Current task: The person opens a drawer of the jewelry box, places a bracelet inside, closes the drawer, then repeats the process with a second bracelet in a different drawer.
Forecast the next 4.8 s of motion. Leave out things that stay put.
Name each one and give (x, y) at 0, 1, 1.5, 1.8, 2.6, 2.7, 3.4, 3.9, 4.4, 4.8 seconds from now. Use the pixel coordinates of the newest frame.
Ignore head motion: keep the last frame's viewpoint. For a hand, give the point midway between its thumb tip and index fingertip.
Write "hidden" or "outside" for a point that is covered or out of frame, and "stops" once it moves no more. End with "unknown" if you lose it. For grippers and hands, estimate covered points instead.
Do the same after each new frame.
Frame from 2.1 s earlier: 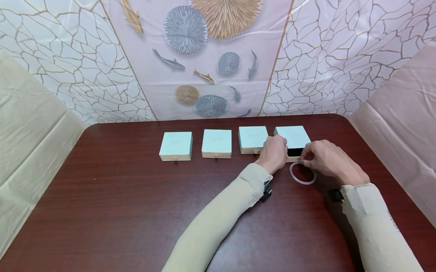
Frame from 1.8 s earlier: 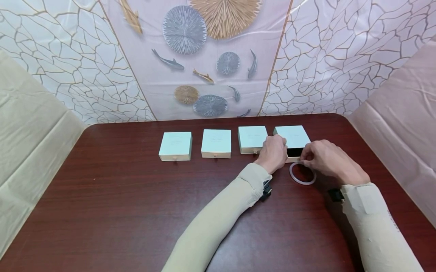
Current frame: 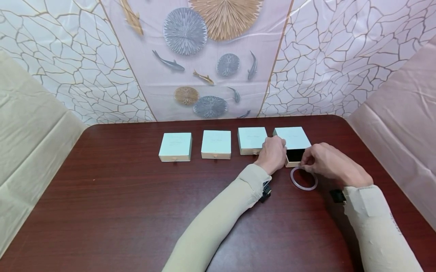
right hand: (306, 167) (308, 170) (308, 171) (309, 171) (309, 171) (309, 171) (313, 181) (307, 192) (310, 195) (311, 194)

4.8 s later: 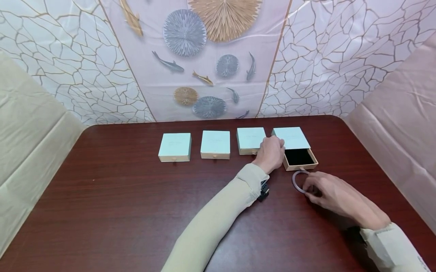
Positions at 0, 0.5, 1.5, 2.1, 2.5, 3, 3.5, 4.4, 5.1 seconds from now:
pale lilac bangle bracelet: (306, 182) (306, 182) (310, 182) (310, 179) (310, 178) (310, 176) (310, 172) (309, 168) (307, 165)
right hand: (309, 193) (310, 193) (316, 194) (316, 192) (317, 190) (316, 188) (316, 186) (315, 180) (313, 175)

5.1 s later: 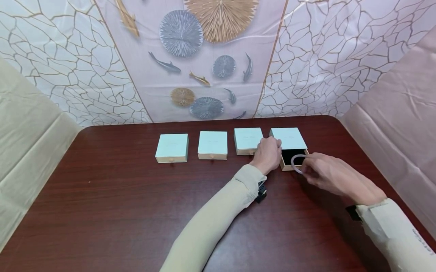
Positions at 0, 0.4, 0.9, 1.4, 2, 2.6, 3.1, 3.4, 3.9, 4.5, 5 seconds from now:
pale lilac bangle bracelet: (303, 165) (302, 164) (298, 161) (297, 160) (294, 157) (291, 156) stops
right hand: (310, 175) (308, 174) (306, 171) (305, 168) (302, 165) (297, 162) (296, 162) (295, 163) (295, 160) (298, 163) (298, 169)

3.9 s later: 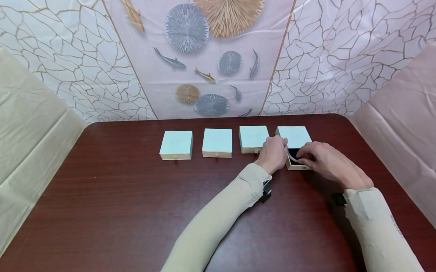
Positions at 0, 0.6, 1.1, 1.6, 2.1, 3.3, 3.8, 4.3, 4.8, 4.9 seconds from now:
right hand: (302, 160) (305, 163) (305, 169) (308, 170) (309, 169) (310, 166) stops

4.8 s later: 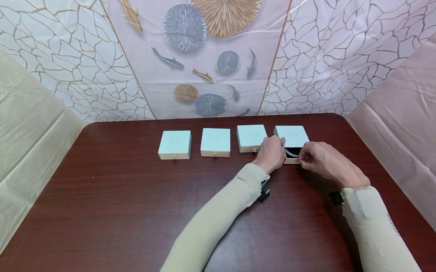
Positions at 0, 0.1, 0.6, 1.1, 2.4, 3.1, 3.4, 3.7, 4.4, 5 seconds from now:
right hand: (306, 162) (306, 162) (305, 160) (305, 160) (304, 157) (303, 156) (303, 155) stops

